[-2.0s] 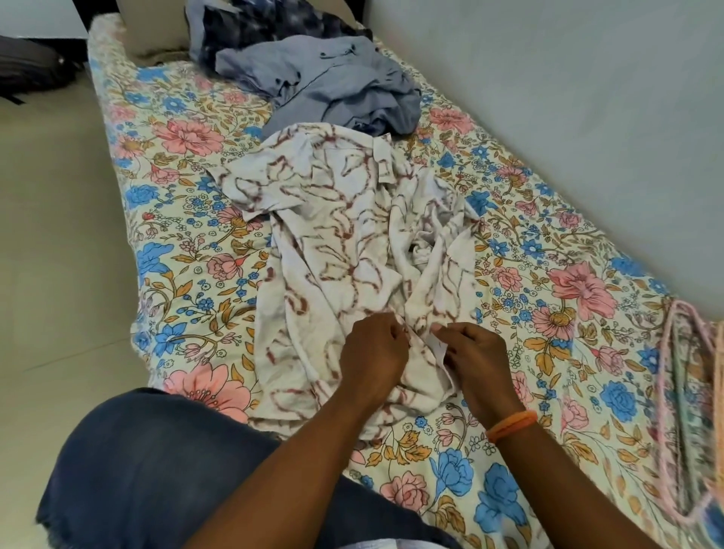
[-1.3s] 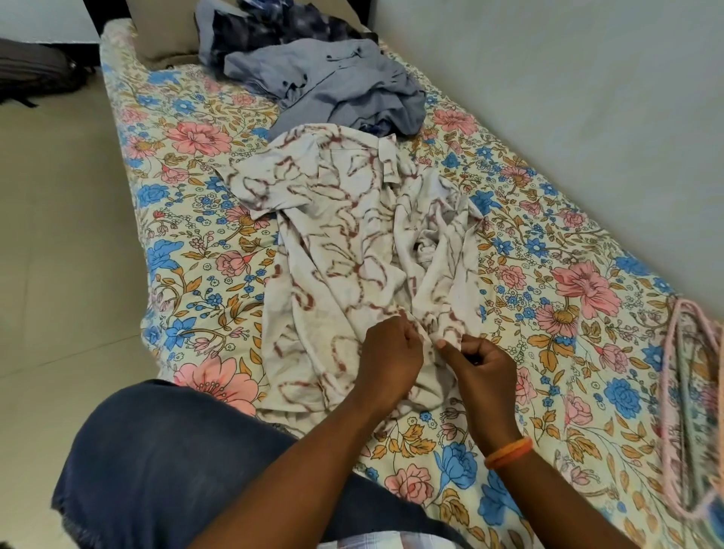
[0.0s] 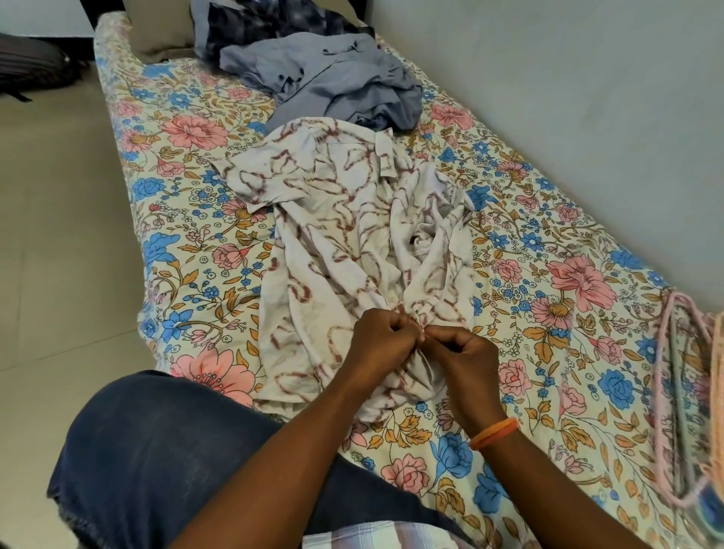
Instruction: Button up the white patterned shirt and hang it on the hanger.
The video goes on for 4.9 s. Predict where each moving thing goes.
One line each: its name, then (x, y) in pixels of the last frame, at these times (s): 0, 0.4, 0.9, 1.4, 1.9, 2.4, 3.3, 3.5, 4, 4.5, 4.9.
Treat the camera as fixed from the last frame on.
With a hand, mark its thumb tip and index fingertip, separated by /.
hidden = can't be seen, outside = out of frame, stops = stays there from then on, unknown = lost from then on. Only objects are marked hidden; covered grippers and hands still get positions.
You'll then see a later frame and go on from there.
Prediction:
left hand: (418, 327)/(418, 338) (412, 331)/(415, 342) (414, 335)/(413, 350) (428, 336)/(408, 342) (390, 311)/(399, 315) (399, 309)/(394, 323) (398, 296)/(401, 309) (402, 299)/(407, 310) (394, 300)/(402, 307) (400, 296)/(402, 306) (400, 298)/(399, 310)
right hand: (420, 338)/(422, 330) (417, 344)/(421, 333) (430, 336)/(429, 331) (443, 306)/(444, 307) (450, 306)/(454, 310) (428, 301)/(428, 304) (417, 299)/(415, 300) (413, 307)/(409, 310) (411, 307)/(406, 304) (404, 311)/(403, 311) (407, 310)/(405, 314)

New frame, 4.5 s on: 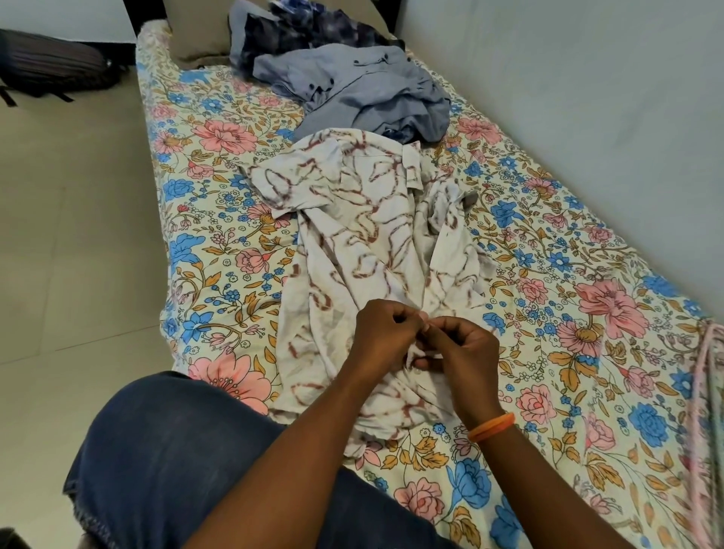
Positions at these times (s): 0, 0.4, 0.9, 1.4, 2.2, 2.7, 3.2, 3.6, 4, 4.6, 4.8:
left hand: (422, 311)/(424, 321) (422, 314)/(420, 326) (416, 332)/(408, 329) (410, 277)/(408, 285) (417, 283)/(413, 292) (410, 297)/(414, 303) (408, 297)/(407, 315) (406, 295)/(407, 311) (408, 297)/(406, 303) (400, 293)/(405, 309) (402, 295)/(404, 314)
right hand: (425, 327)/(424, 327) (429, 326)/(426, 330) (447, 288)/(449, 288) (426, 285)/(433, 295) (433, 294)/(431, 286) (422, 303)/(421, 298) (419, 305)/(415, 299) (411, 304)/(413, 302) (410, 305)/(411, 299) (409, 302)/(410, 302) (416, 303)/(413, 305)

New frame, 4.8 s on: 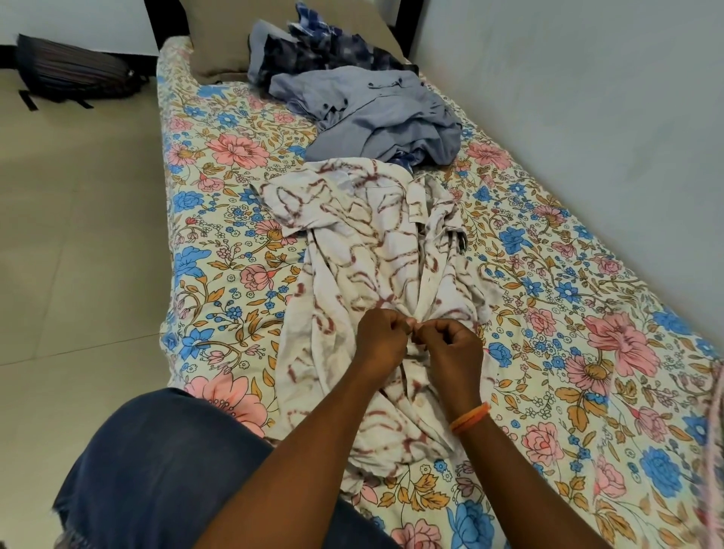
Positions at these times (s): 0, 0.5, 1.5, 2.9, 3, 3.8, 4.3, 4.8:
white patterned shirt: (380, 301) (377, 297) (385, 307) (388, 309) stops
left hand: (407, 321)/(408, 341) (414, 331)/(408, 331) (395, 291)/(402, 279) (410, 295)/(413, 304) (411, 295)/(413, 304) (407, 294)/(411, 309) (404, 299)/(407, 313) (429, 301)/(423, 280)
right hand: (421, 329)/(418, 331) (422, 287)/(432, 287) (448, 294)/(449, 295) (422, 305)/(423, 298) (425, 304)/(420, 299) (414, 304)/(417, 302) (431, 300)/(426, 295) (437, 280)/(440, 298)

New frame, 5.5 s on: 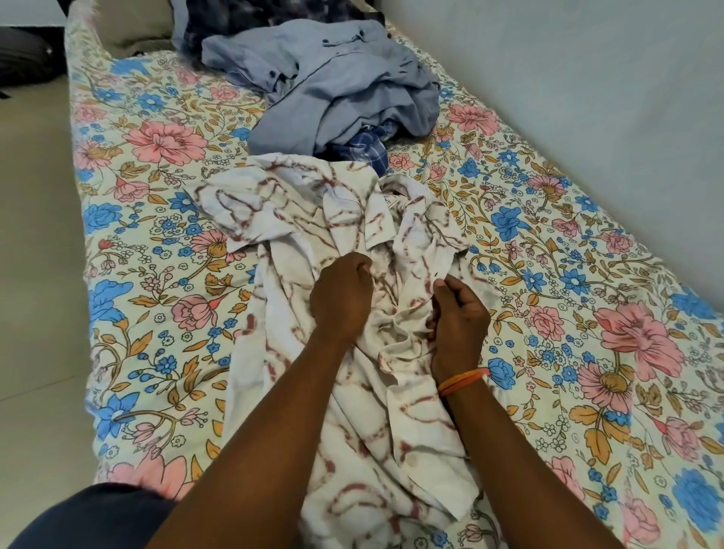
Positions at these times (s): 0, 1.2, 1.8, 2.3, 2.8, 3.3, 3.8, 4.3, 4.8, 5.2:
white patterned shirt: (368, 334) (368, 338) (365, 348) (367, 357) (368, 358) (367, 361) (367, 360) (369, 361) (372, 361) (374, 369)
left hand: (359, 266)/(368, 261) (387, 285)/(387, 298) (379, 293)/(388, 301) (379, 299)/(386, 309) (378, 297)/(385, 305) (377, 296)/(384, 304) (375, 299)/(383, 302) (382, 294)/(388, 303) (372, 292)/(380, 315) (373, 311)/(377, 329)
right hand: (437, 284)/(439, 279) (422, 280)/(423, 284) (411, 295)/(416, 297) (400, 303)/(395, 310) (399, 304)/(392, 305) (396, 302)/(392, 313) (392, 307)/(390, 304) (390, 303)/(391, 301) (392, 299)/(389, 299) (397, 306)/(391, 319)

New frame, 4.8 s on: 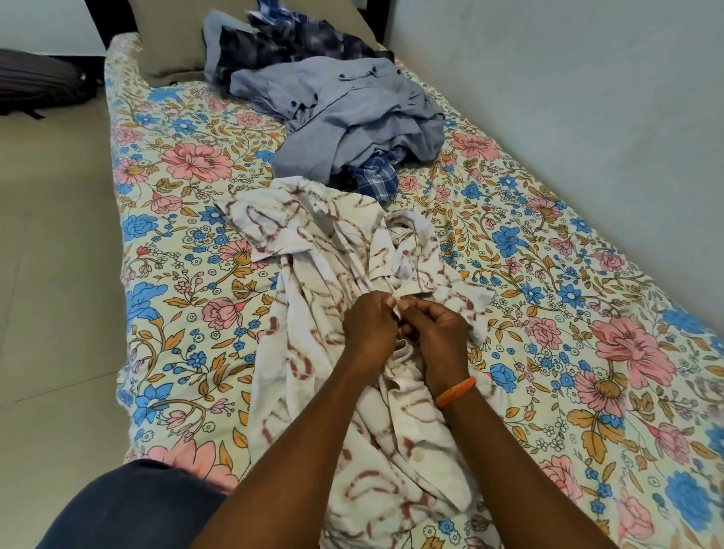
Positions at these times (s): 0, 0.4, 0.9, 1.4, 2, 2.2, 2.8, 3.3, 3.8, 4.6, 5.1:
white patterned shirt: (385, 360) (385, 364) (384, 366) (377, 365) (378, 366) (380, 366) (366, 340) (355, 355) (299, 324) stops
left hand: (384, 299)/(392, 319) (385, 315)/(389, 332) (396, 314)/(391, 338) (394, 307)/(389, 323) (391, 318)/(387, 332) (391, 303)/(387, 329) (356, 209)/(337, 196) (403, 281)/(395, 261) (628, 491)/(621, 473) outside (699, 467)/(687, 480)
right hand: (403, 306)/(400, 305) (408, 312)/(401, 323) (415, 313)/(409, 320) (406, 306)/(396, 312) (439, 255)/(445, 276) (412, 261)/(431, 266) (517, 175)/(522, 155) (501, 271)/(505, 274) (705, 452)/(713, 447) outside outside

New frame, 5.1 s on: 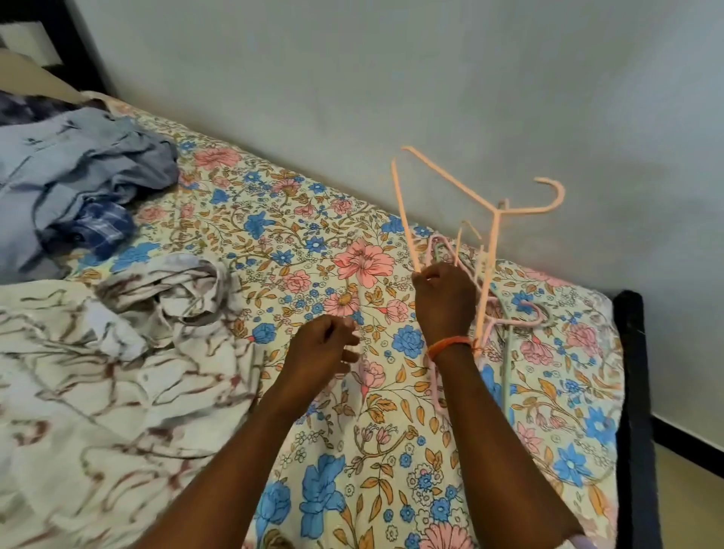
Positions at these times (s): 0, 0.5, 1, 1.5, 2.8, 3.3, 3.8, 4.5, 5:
white patterned shirt: (107, 396) (107, 396) (107, 396) (107, 396) (207, 406) (211, 398) (187, 381) outside outside
peach plastic hanger: (452, 232) (468, 267) (495, 285) (485, 309) (183, 283) (254, 172) (13, 47) outside hidden
peach plastic hanger: (473, 277) (471, 293) (461, 292) (459, 295) (478, 286) stops
left hand: (349, 319)/(355, 331) (356, 354)/(360, 363) (390, 356)/(396, 357) (442, 364)/(443, 360) (80, 278)/(99, 274) (60, 300)/(66, 301) outside unknown
right hand: (415, 272)/(418, 279) (443, 281)/(438, 285) (472, 293)/(464, 299) (454, 312)/(454, 319) (176, 250)/(203, 254) (237, 180)/(244, 193) outside/(9, 108) outside unknown

